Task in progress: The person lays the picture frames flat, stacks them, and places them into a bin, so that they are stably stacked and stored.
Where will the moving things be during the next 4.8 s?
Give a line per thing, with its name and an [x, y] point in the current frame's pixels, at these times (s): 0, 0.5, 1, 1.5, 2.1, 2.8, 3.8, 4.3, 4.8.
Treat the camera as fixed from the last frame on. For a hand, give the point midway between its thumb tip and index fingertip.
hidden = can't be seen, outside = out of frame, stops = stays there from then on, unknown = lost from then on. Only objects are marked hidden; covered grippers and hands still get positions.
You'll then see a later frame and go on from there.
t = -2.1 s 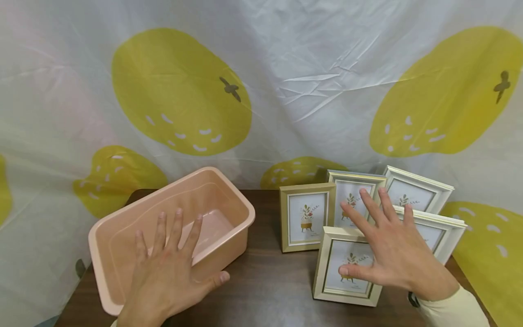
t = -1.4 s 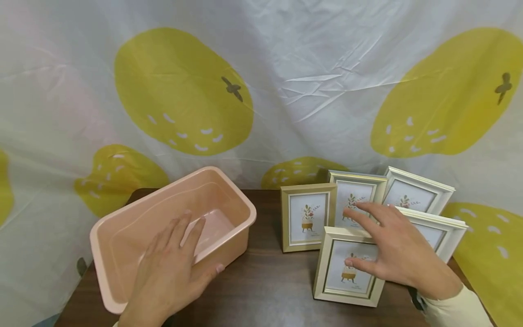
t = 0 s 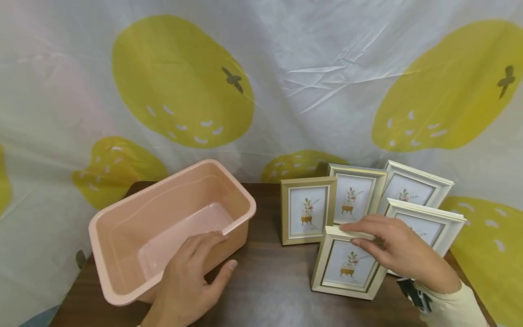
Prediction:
cream picture frame: [350, 263] [343, 265] [334, 265] [318, 275] [313, 285] [316, 283] [294, 287] stops
left hand: [236, 245] [248, 250] [259, 251] [282, 248] [288, 265] [277, 266] [257, 256] [261, 261] [259, 262]
right hand: [346, 232] [344, 232] [341, 229] [331, 236] [331, 246] [342, 240] [325, 256] [321, 260] [319, 262]

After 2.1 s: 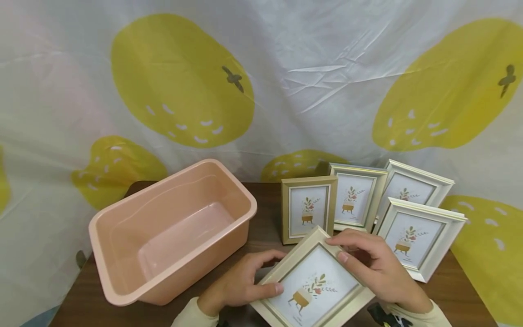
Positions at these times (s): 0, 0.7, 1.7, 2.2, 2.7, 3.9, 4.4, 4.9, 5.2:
cream picture frame: [315, 284] [317, 282] [295, 287] stops
left hand: [289, 265] [278, 266] [257, 256] [262, 260] [260, 261] stops
right hand: [332, 245] [343, 240] [326, 256] [322, 260] [319, 262] [337, 209] [334, 187] [332, 184] [330, 187]

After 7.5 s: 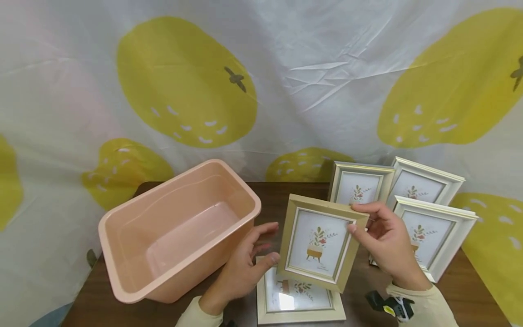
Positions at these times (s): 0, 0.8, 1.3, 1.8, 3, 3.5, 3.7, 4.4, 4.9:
tan gold picture frame: [319, 243] [315, 261] [318, 252] [317, 246] [304, 270] [306, 274] [305, 274] [300, 281] [299, 283]
left hand: [279, 235] [291, 251] [290, 256] [281, 250] [263, 242] [272, 256] [270, 256] [265, 260] [265, 263]
right hand: [347, 214] [349, 224] [352, 220] [354, 218] [340, 247] [341, 257] [339, 260] [335, 272] [332, 274]

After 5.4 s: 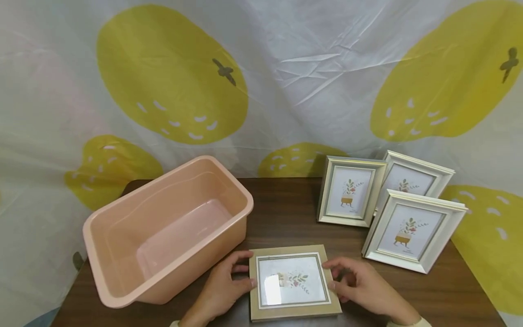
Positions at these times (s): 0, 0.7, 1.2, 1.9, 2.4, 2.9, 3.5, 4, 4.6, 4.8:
white picture frame with gold trim: [410, 231] [410, 231] [410, 231] [410, 231] [410, 231] [410, 231] [406, 232] [396, 231] [384, 231] [377, 232]
right hand: [325, 270] [339, 248] [384, 223] [460, 205] [451, 204] [439, 208] [436, 209] [429, 207] [426, 210] [422, 211]

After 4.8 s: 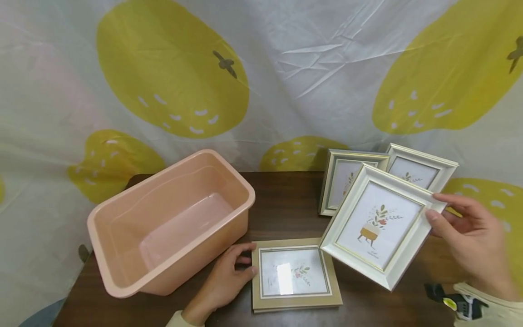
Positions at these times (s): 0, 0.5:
white picture frame with gold trim: [378, 225] [362, 227]
left hand: [260, 251] [280, 238]
right hand: [424, 205] [413, 205]

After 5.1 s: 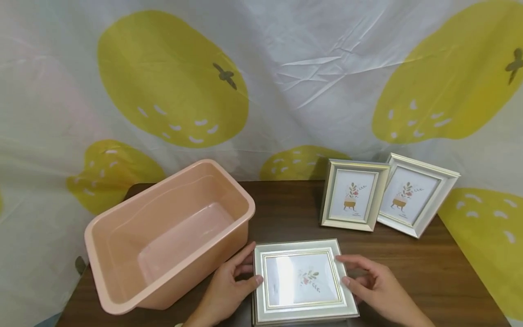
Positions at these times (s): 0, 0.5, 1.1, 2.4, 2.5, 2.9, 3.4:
right hand: [339, 263] [332, 267] [329, 267] [340, 231] [341, 226] [358, 194] [376, 165]

